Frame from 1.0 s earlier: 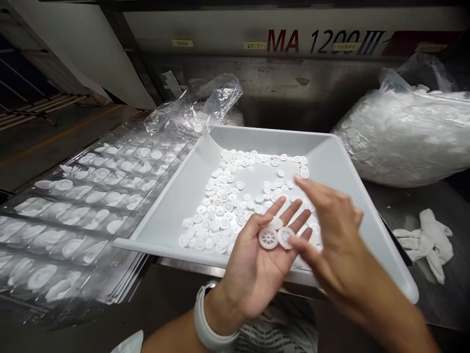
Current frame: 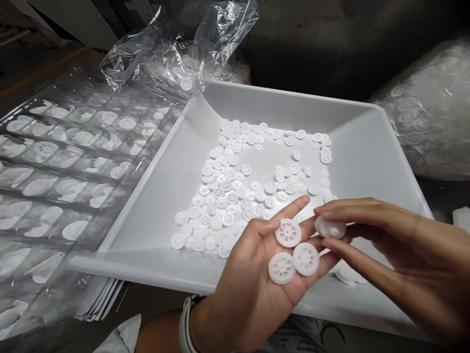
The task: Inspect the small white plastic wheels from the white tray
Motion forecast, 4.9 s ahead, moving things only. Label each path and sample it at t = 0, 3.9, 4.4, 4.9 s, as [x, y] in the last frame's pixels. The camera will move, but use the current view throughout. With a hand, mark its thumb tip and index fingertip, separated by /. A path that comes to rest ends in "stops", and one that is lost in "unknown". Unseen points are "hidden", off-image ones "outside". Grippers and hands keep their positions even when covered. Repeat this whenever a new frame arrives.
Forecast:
small bunch of white plastic wheels: [292, 253] [291, 253] [300, 264] [301, 262]
white spoked plastic wheel: [330, 227] [318, 229] [317, 221] [318, 222]
left hand: [283, 216]/[306, 196] [301, 249]/[307, 200] [310, 246]/[335, 211] [312, 251]/[341, 216]
right hand: [331, 248]/[327, 220] [341, 255]/[334, 256] [330, 227]/[323, 205] unknown

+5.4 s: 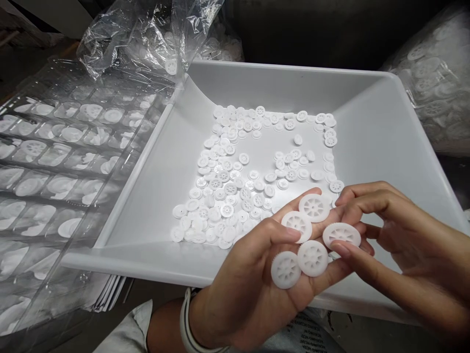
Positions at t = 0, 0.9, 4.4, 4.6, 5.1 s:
small bunch of white plastic wheels: [298, 252] [297, 254] [285, 240] [284, 243] [289, 247]
white spoked plastic wheel: [314, 208] [315, 206] [302, 194] [303, 197] [311, 202]
white spoked plastic wheel: [342, 237] [402, 215] [359, 209] [320, 223] [326, 228]
left hand: [307, 235]/[345, 194] [304, 236]/[335, 198] [290, 225]/[304, 182] [289, 225]/[310, 187] [295, 227]/[317, 183]
right hand: [330, 242]/[337, 228] [394, 207]/[391, 199] [345, 212]/[346, 220] [326, 217]/[334, 220] [307, 198]/[314, 200]

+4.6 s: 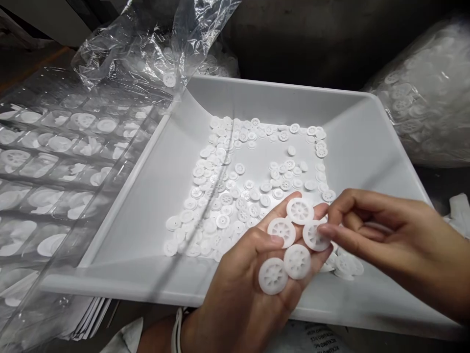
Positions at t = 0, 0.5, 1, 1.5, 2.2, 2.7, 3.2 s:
small bunch of white plastic wheels: [283, 257] [288, 261] [283, 251] [283, 251] [275, 246] [270, 246] [279, 246]
white spoked plastic wheel: [300, 211] [307, 215] [409, 213] hidden hidden hidden hidden
white spoked plastic wheel: [316, 235] [323, 242] [310, 227] [310, 229] [301, 224] [295, 225] [303, 224]
left hand: [288, 240]/[306, 200] [294, 242]/[312, 197] [288, 237]/[295, 198] [287, 235]/[295, 197] [281, 223]/[283, 197] [272, 224]/[280, 197] [268, 215]/[293, 193]
right hand: [323, 231]/[329, 232] [304, 212]/[310, 213] [383, 189]/[380, 199] [362, 217]/[361, 223] unknown

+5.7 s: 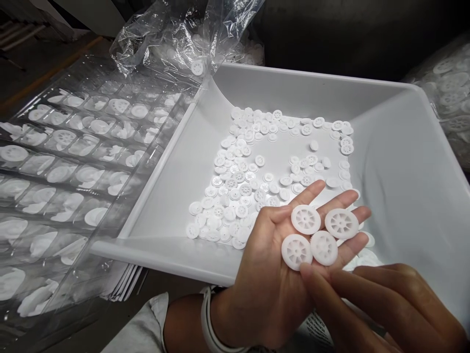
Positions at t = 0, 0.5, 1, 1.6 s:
small bunch of white plastic wheels: [308, 240] [303, 236] [360, 224] [372, 256]
white spoked plastic wheel: [342, 224] [334, 217] hidden hidden
left hand: [294, 199]/[324, 184] [296, 202]/[317, 184] [428, 281]/outside [325, 243]/[324, 172]

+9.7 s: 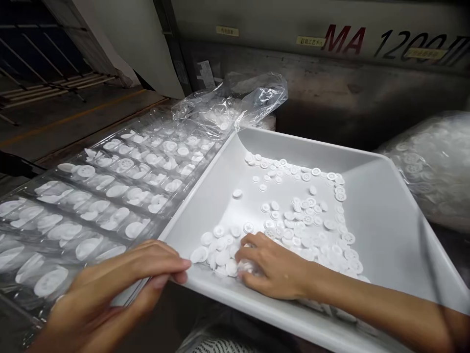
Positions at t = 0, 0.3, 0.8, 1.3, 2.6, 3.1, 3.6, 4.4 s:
large handful of white plastic wheels: [247, 266] [293, 283] [366, 263] [316, 269] [340, 276] [336, 272] [325, 271] [314, 261]
loose pile of white plastic wheels: [290, 221] [290, 221] [290, 221] [290, 221] [290, 221] [290, 221] [270, 222] [285, 198]
left hand: [165, 273]/[186, 268] [219, 286]/[246, 283] [304, 244]/[323, 236] [303, 232]/[316, 216] [336, 256]/[351, 228] [333, 253]/[343, 226] [318, 246]/[318, 220] [308, 239]/[312, 212]
right hand: [240, 278]/[235, 266] [282, 288]/[282, 295] [338, 248]/[336, 247] [319, 264]/[311, 233] [356, 253]/[363, 221] [343, 272]/[326, 243] [280, 245]/[268, 226] [302, 201]/[290, 188]

